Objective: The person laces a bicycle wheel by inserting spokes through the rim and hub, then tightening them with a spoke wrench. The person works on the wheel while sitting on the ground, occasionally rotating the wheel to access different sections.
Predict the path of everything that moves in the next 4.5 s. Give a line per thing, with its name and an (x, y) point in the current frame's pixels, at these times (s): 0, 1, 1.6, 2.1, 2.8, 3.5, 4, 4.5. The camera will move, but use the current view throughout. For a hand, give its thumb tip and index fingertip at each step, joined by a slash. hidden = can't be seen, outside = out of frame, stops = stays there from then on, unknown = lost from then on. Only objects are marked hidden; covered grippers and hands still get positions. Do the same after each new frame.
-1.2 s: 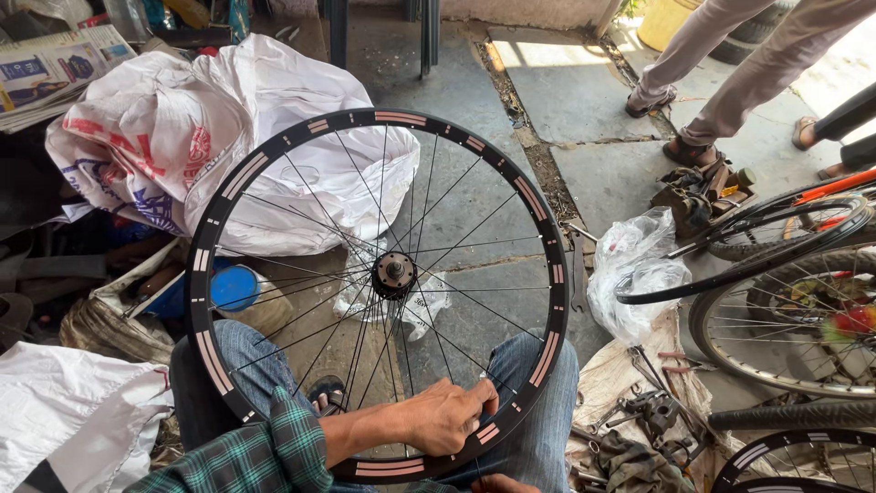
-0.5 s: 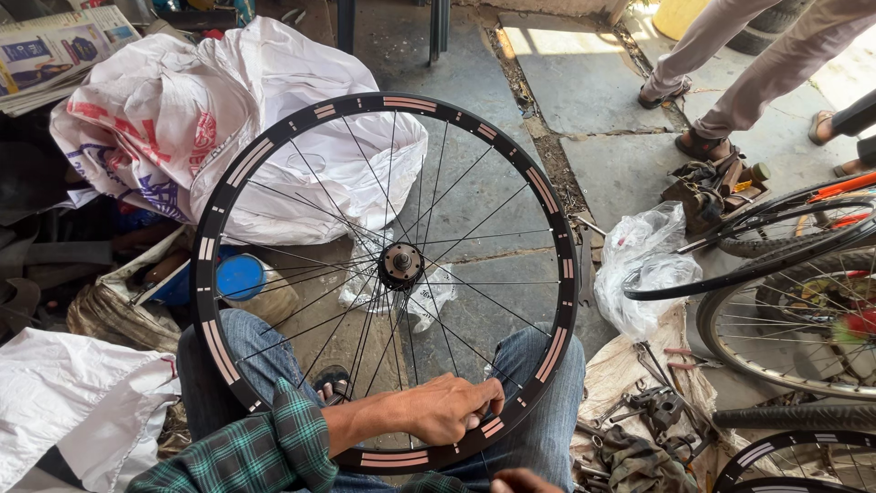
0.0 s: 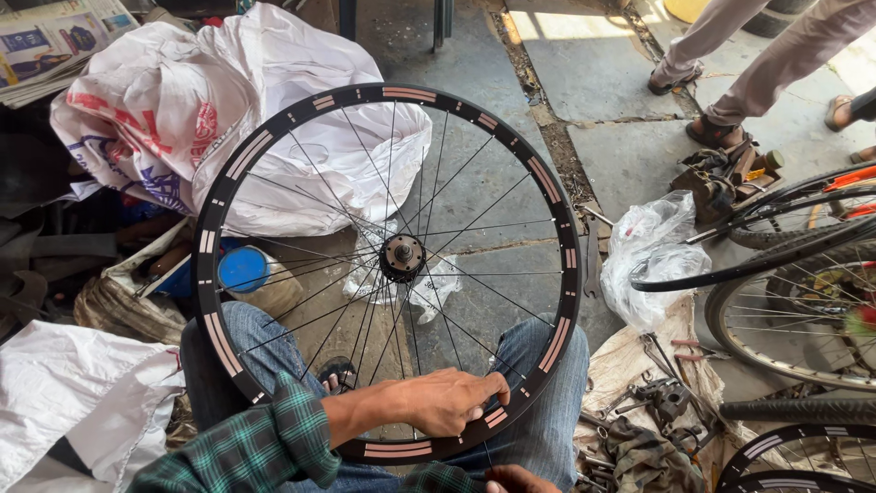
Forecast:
black bicycle wheel with pink stripes: (398, 260) (397, 258) (399, 246) stops
left hand: (472, 415)/(500, 399) (469, 415)/(501, 396) (474, 402)/(500, 382) (477, 405)/(506, 380) (472, 401)/(500, 380) (472, 395)/(482, 380) (474, 398)/(495, 387) (473, 398)/(496, 383)
right hand: (488, 478)/(490, 472) (491, 474)/(493, 464) (484, 464)/(488, 451) (485, 465)/(488, 450) (483, 461)/(488, 447) (485, 460)/(488, 449) (491, 471)/(478, 462) (485, 476)/(484, 485)

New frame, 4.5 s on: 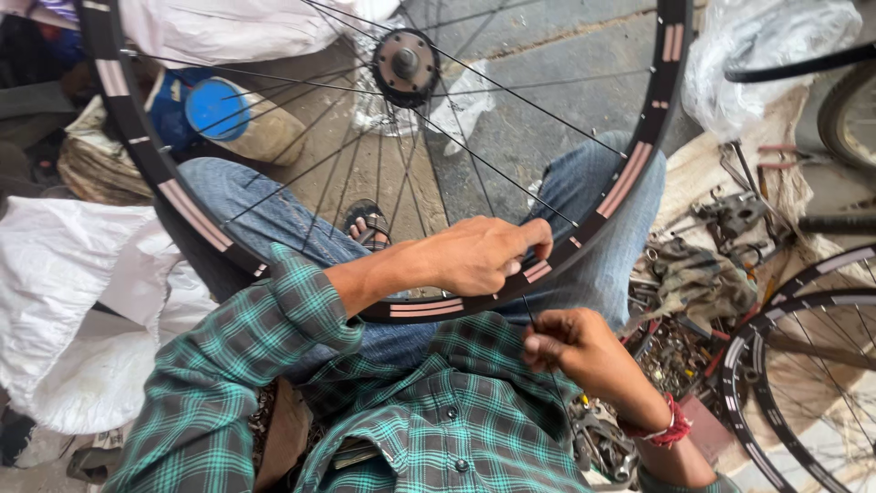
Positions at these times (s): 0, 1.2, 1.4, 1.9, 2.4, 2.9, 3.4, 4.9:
black bicycle wheel with pink stripes: (404, 68) (398, 67) (397, 66) (399, 65) (400, 64) (409, 71) (408, 70) outside
left hand: (512, 266)/(540, 248) (512, 263)/(536, 241) (512, 262)/(534, 241) (513, 261)/(536, 240) (513, 262)/(535, 239) (514, 247)/(519, 243) (510, 273)/(520, 264) (371, 182)/(350, 174)
right hand: (524, 340)/(524, 347) (524, 349)/(522, 344) (520, 354)/(530, 353) (523, 348)/(518, 347) (523, 351)/(519, 357) (691, 201)/(685, 222) outside outside

